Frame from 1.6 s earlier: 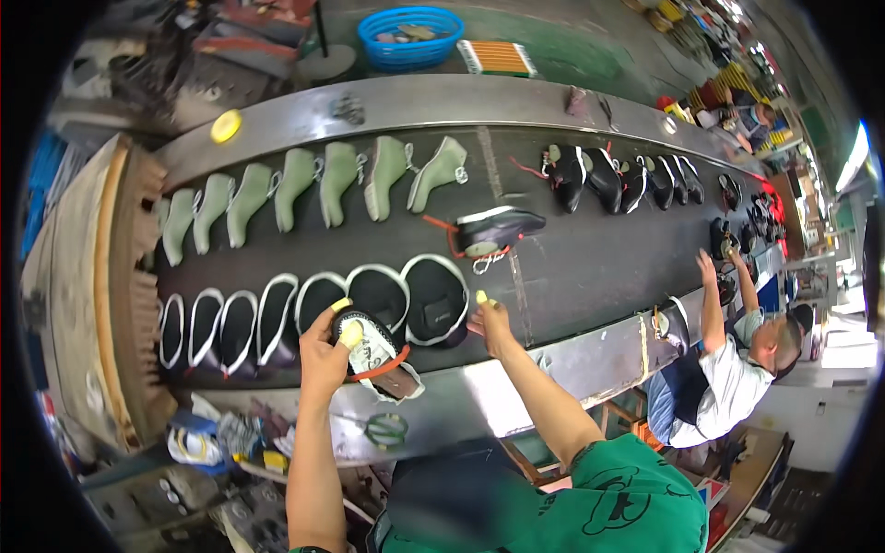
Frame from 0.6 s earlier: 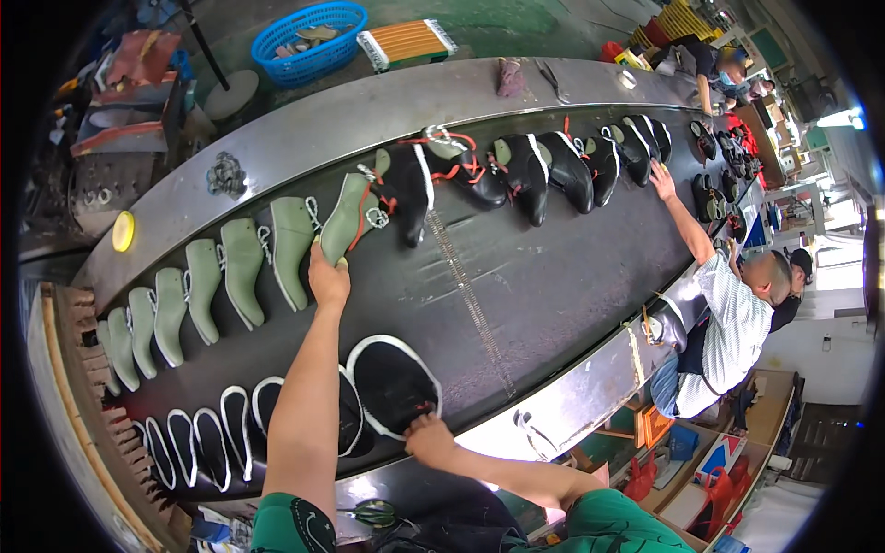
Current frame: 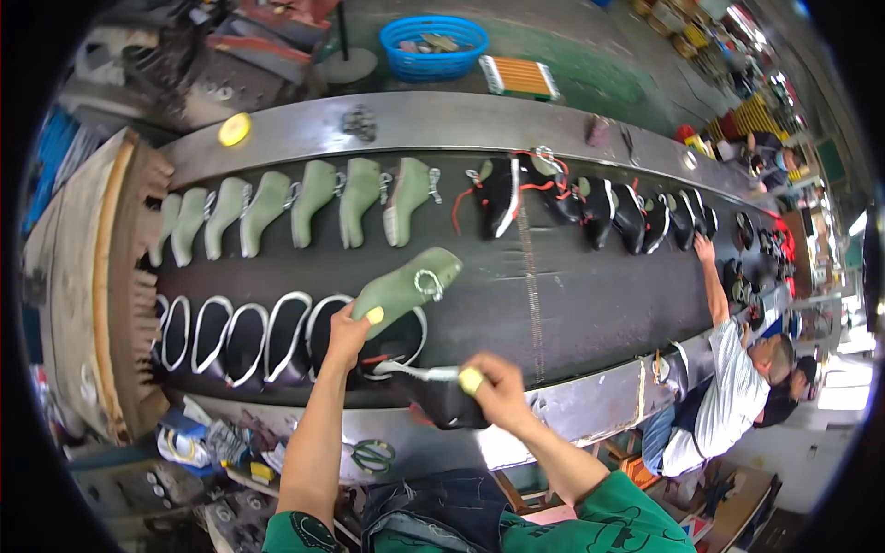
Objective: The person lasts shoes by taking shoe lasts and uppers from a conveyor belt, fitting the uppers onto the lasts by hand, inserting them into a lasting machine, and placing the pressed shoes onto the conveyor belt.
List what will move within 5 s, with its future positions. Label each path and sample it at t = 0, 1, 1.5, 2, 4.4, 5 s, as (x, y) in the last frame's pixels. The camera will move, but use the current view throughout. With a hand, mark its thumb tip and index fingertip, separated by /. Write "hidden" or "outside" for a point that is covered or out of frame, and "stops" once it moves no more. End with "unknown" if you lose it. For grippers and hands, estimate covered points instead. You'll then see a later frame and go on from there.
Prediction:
green shoe last: (408, 286) (395, 517) outside outside hidden hidden
black shoe upper with orange laces: (436, 393) outside outside outside hidden hidden
black lasted shoe with orange laces: hidden hidden hidden hidden (457, 297) (509, 188)
green shoe last: (407, 198) (407, 198) (407, 198) (407, 198) (407, 198) (458, 178)
black shoe upper with orange laces: (398, 336) (398, 336) (398, 336) (398, 336) (398, 336) (473, 342)
left hand: (379, 315)/(374, 300) outside outside outside (441, 287)/(425, 271) (447, 209)/(422, 189)
right hand: (464, 377)/(460, 373) outside outside outside (476, 373)/(481, 360) (477, 390)/(473, 386)

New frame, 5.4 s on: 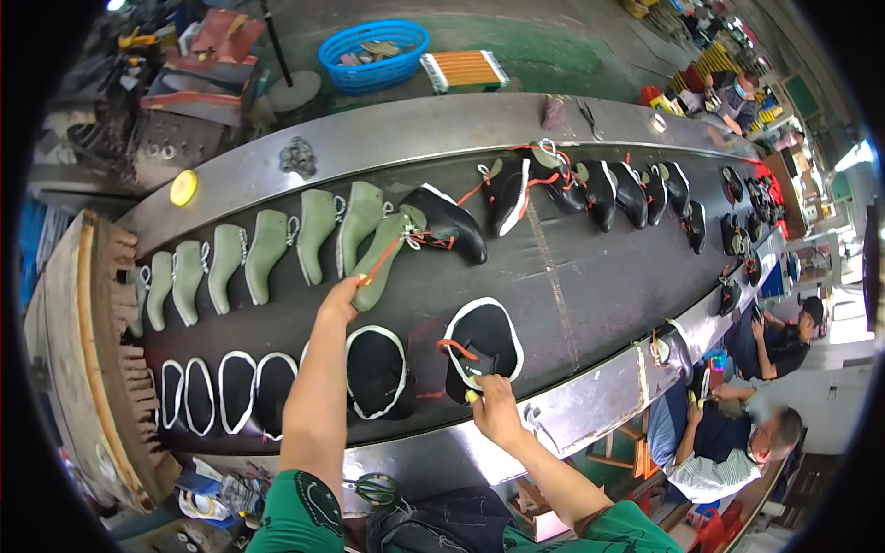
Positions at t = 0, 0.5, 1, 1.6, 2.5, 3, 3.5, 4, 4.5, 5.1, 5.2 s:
black lasted shoe with orange laces: (445, 224) (445, 224) (434, 266) (464, 219) stops
green shoe last: (383, 256) (363, 275) (373, 300) (352, 299) (341, 498) outside outside stops
black shoe upper with orange laces: (481, 348) (479, 363) (470, 360) (470, 360) (358, 465) outside outside stops
left hand: (365, 276)/(370, 276) (339, 314)/(329, 291) (341, 337)/(327, 318) (323, 328)/(310, 306) (304, 488)/(309, 476) outside outside outside outside outside outside
right hand: (480, 399)/(477, 381) (488, 399)/(484, 385) (434, 303)/(464, 290) (440, 324)/(449, 306) (402, 428)/(391, 429) (322, 552)/(329, 546) outside outside outside outside outside

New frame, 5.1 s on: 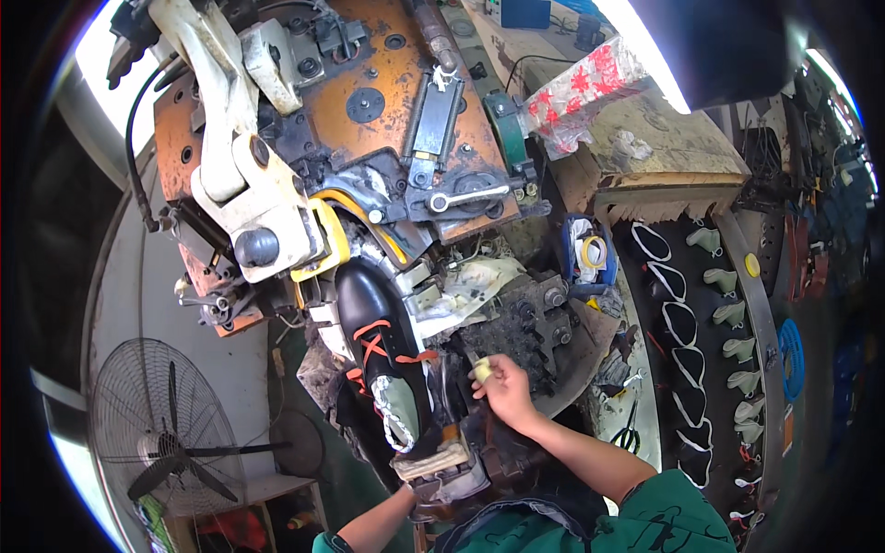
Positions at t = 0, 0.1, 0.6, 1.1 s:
black shoe upper with orange laces: hidden hidden (374, 509) (627, 392)
left hand: (426, 445)/(424, 438) (432, 454)/(429, 446) (376, 507)/(358, 494) (651, 330)/(637, 325)
right hand: (480, 374)/(476, 366) (486, 367)/(482, 362) (494, 417)/(490, 413) (611, 438)/(623, 375)

